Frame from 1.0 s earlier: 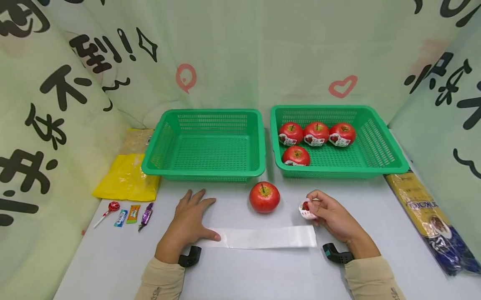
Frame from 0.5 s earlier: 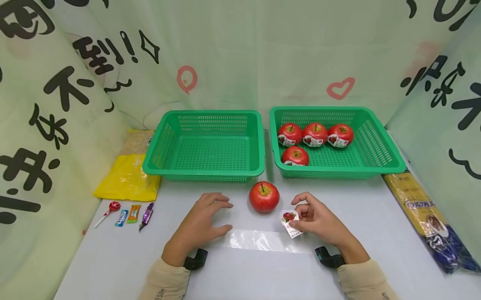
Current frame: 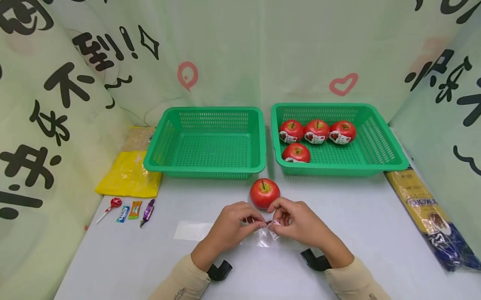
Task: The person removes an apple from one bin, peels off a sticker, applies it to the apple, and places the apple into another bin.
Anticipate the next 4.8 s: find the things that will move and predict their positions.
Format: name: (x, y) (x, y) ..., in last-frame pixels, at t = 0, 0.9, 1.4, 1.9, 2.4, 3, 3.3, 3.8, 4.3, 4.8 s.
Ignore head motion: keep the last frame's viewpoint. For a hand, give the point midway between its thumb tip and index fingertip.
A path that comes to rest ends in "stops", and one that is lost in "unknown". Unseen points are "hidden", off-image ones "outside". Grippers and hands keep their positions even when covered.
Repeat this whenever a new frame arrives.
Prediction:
red apple: (265, 194) (265, 194) (265, 194) (264, 194) (265, 196) (264, 200) (264, 201) (264, 205) (266, 207) (303, 189)
white and red fruit sticker: (271, 223) (264, 206) (265, 206) (265, 206) (266, 208) (265, 212) (265, 213) (265, 215) (267, 217) (301, 201)
left hand: (270, 222) (260, 206) (262, 203) (261, 203) (261, 204) (268, 197) (267, 198) (267, 204) (269, 205) (278, 176)
right hand: (276, 220) (279, 207) (281, 204) (279, 204) (278, 197) (275, 200) (275, 201) (274, 206) (271, 204) (305, 181)

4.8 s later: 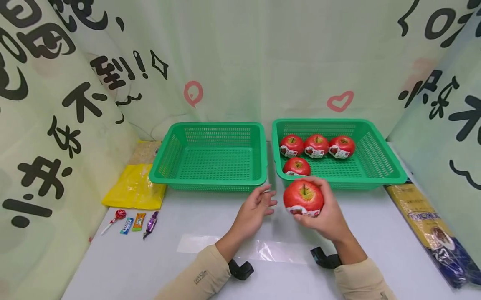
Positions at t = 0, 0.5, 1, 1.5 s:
red apple: (303, 199) (328, 154) (321, 164) (320, 166)
white and red fruit sticker: (302, 212) (325, 160) (317, 170) hidden
left hand: (279, 187) (293, 166) stops
right hand: (305, 192) (329, 149) (323, 160) (321, 161)

